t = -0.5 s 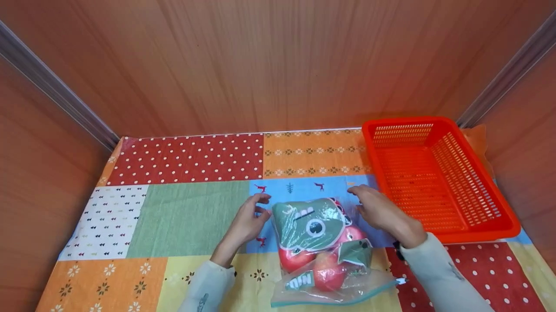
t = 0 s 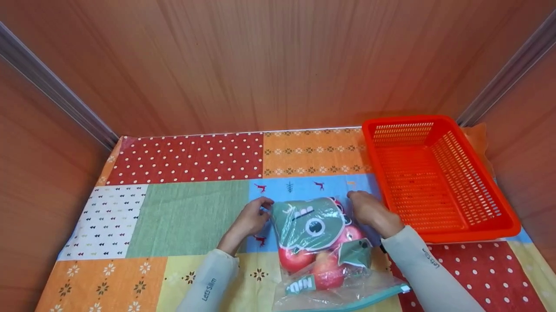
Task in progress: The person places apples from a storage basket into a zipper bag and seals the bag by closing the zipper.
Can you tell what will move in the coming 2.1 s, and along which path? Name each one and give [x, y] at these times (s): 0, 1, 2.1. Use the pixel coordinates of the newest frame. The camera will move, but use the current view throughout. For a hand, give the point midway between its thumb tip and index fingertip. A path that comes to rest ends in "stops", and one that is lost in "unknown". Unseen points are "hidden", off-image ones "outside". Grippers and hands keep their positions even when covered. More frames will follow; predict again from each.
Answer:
printed zipper bag of apples: [325, 251] [315, 235] [305, 214]
left hand: [269, 209] [258, 183] [257, 163]
right hand: [346, 209] [343, 180] [334, 165]

